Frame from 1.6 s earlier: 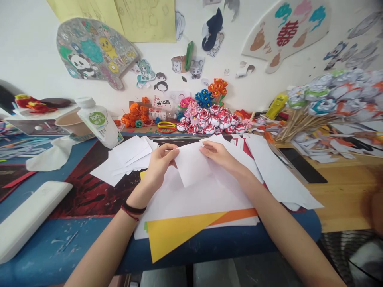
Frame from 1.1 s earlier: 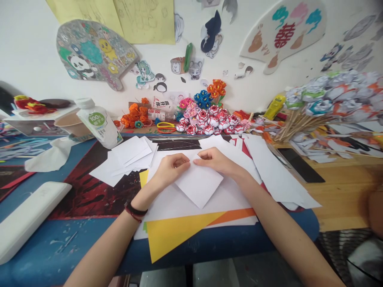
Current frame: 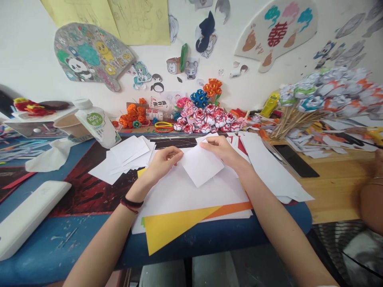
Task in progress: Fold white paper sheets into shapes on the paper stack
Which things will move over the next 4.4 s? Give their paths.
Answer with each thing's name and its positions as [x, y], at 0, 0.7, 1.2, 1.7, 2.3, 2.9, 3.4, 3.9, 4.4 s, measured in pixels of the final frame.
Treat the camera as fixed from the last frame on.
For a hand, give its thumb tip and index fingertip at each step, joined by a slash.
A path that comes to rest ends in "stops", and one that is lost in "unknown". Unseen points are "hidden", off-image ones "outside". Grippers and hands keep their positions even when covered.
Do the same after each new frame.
white paper sheet: [202, 165] [201, 155] [183, 149] [185, 151] [190, 171] [193, 175] stops
left hand: [184, 153]/[182, 157] [181, 158]/[187, 145] [169, 143]/[168, 151] [179, 149]/[177, 153] [182, 156]/[182, 159] [184, 156]/[186, 161] stops
right hand: [201, 145]/[203, 150] [203, 142]/[211, 148] [197, 153]/[196, 156] [195, 150]/[195, 154] [189, 153]/[188, 153] [190, 156]/[188, 157] stops

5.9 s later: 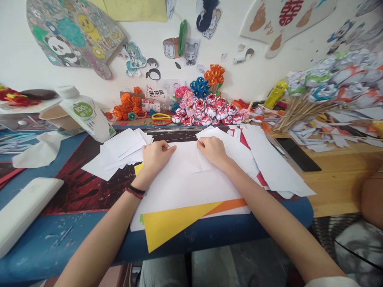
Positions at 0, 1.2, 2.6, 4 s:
left hand: [175, 146]/[169, 152] [175, 149]/[166, 158] [172, 151]/[163, 158] [172, 155]/[167, 162]

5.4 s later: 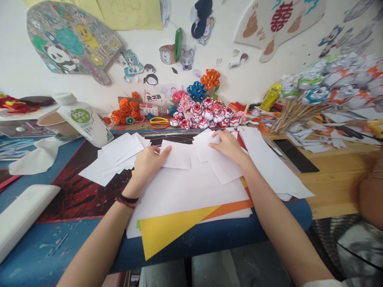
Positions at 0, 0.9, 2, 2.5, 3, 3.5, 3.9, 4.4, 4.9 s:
white paper sheet: [177, 155] [184, 152] [179, 148] [182, 150] [177, 151] [127, 142] [127, 145] stops
white paper sheet: [226, 166] [226, 166] [226, 166] [226, 166] [226, 166] [211, 146] [217, 154] [206, 159] [186, 152]
left hand: [170, 147]/[162, 157] [177, 147]/[175, 144] [176, 144]/[166, 137] [180, 148]/[176, 145] [165, 141]/[165, 142] [118, 138]/[109, 134] [153, 145]/[154, 133] [182, 153]/[175, 143] [161, 142]/[152, 135]
right hand: [210, 144]/[213, 138] [201, 141]/[201, 137] [186, 155]/[192, 133] [182, 157]/[182, 149] [184, 161]/[186, 158] [212, 138]/[209, 135] [212, 146]/[218, 139] [203, 142]/[206, 127] [201, 155]/[199, 130]

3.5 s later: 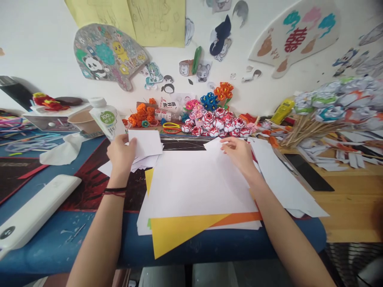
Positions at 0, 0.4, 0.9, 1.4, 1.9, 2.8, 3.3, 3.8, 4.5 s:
white paper sheet: [221, 154] [226, 163] [216, 166] [198, 157] [202, 160] [199, 153] [195, 157] [194, 159] [191, 161]
left hand: [138, 139]/[129, 134] [168, 148]/[169, 137] [195, 158]/[188, 148] [177, 147]/[168, 139] [201, 162]/[190, 139] [197, 154]/[193, 144] [196, 157]/[186, 145] [196, 158]/[188, 145] [195, 156]/[191, 153]
right hand: [223, 147]/[221, 143] [223, 154]/[229, 147] [216, 149]/[219, 135] [214, 162]/[212, 138] [209, 156]/[208, 133] [206, 156]/[204, 153] [210, 149]/[210, 155] [208, 151]/[209, 157] [207, 154]/[210, 161]

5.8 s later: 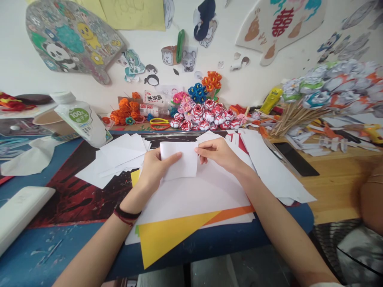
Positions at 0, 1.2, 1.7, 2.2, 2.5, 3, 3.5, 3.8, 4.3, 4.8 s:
left hand: [182, 153]/[179, 151] [183, 154]/[179, 153] [182, 151]/[178, 148] [167, 141]/[166, 155] [176, 146]/[176, 148] [188, 161]/[185, 156] [184, 156]/[181, 151] [184, 157]/[179, 154] [185, 156]/[182, 152] [186, 158]/[183, 154]
right hand: [195, 149]/[200, 159] [197, 149]/[196, 151] [196, 149]/[196, 151] [196, 150]/[197, 153] [197, 149]/[198, 151] [199, 146]/[200, 149] [194, 151]/[197, 156] [193, 155]/[196, 159] [192, 156]/[198, 160] [194, 155]/[199, 159]

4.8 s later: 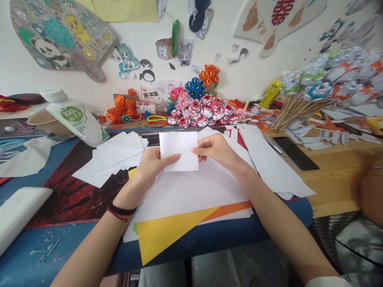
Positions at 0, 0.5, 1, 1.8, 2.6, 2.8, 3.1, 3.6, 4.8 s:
left hand: [182, 155]/[180, 151] [182, 154]/[180, 146] [172, 147]/[166, 150] unknown
right hand: [190, 151]/[196, 156] [189, 154]/[195, 158] [193, 149]/[201, 154] [189, 156]/[197, 159] [188, 158]/[196, 161] [187, 158]/[195, 162] [188, 157]/[196, 160] [192, 152]/[200, 156] [194, 148]/[201, 152]

